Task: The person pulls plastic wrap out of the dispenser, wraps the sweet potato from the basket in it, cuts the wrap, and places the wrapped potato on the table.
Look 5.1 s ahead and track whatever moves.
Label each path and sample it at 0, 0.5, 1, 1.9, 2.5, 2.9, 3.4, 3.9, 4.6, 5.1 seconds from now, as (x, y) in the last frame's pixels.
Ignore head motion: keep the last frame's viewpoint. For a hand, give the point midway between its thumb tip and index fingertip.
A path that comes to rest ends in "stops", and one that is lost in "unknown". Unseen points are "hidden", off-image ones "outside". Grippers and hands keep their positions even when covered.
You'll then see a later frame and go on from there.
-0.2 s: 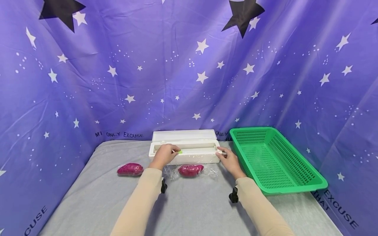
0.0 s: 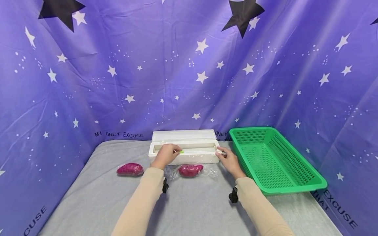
green slide cutter of the wrap dispenser: (182, 152) (185, 152) (191, 152) (197, 151) (201, 151) (203, 151) (208, 152) (215, 151) (216, 151) (220, 151)
left hand: (183, 152) (187, 152) (193, 152) (200, 151) (204, 151) (205, 152) (209, 153) (212, 153) (214, 156) (217, 156)

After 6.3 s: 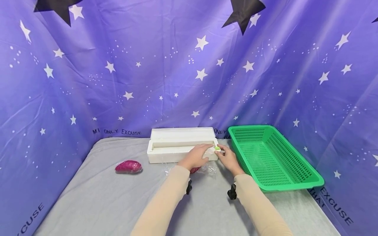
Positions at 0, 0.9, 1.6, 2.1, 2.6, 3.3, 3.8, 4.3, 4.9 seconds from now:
purple sweet potato in plastic wrap: (194, 170) (194, 170) (189, 168) (190, 168) (191, 169) (192, 172) (190, 178) (190, 185) (191, 185)
left hand: (213, 152) (194, 164) (185, 167) (186, 168) (186, 170) (187, 172) (187, 175) (186, 181) (186, 180)
right hand: (220, 149) (220, 147) (200, 164) (198, 167) (198, 166) (199, 168) (199, 173) (199, 181) (200, 181)

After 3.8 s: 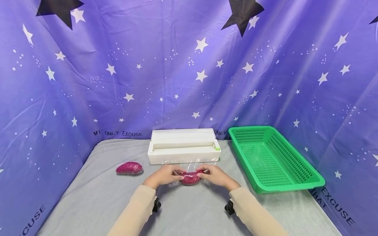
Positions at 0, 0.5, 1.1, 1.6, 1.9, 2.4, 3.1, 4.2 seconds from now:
left hand: (187, 176) (186, 182) (187, 181) (189, 187) (189, 187) (188, 183) (187, 177) (187, 172)
right hand: (199, 174) (200, 181) (200, 182) (200, 182) (201, 183) (199, 178) (196, 179) (196, 176)

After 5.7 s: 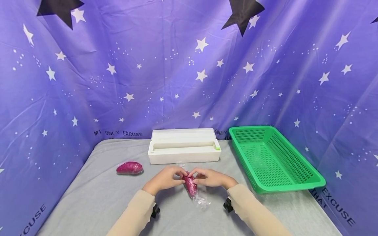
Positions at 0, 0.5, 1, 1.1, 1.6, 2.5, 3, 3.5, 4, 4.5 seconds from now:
left hand: (188, 180) (188, 182) (186, 197) (187, 199) (190, 198) (186, 192) (186, 192) (188, 194) (189, 188) (188, 187)
right hand: (194, 181) (193, 182) (193, 181) (193, 181) (194, 182) (191, 193) (190, 187) (191, 185) (192, 182) (192, 181)

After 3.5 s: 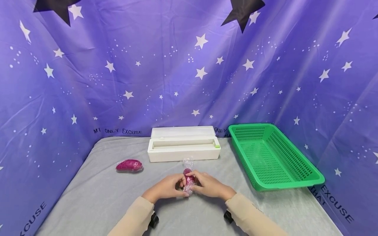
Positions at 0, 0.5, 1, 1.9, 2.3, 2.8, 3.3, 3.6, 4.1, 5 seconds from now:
left hand: (188, 192) (189, 186) (188, 184) (188, 187) (188, 186) (187, 180) (186, 171) (189, 170) (190, 166) (190, 172)
right hand: (191, 182) (192, 180) (191, 179) (192, 176) (191, 175) (192, 179) (192, 180) (192, 180) (192, 179) (195, 175)

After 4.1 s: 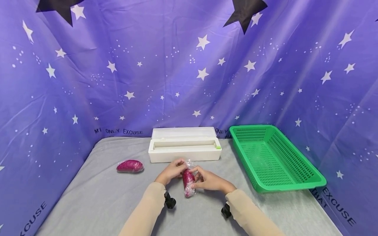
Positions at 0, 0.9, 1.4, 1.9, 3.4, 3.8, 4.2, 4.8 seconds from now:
left hand: (190, 167) (191, 172) (191, 180) (190, 180) (189, 182) (189, 181) (189, 180) (193, 186)

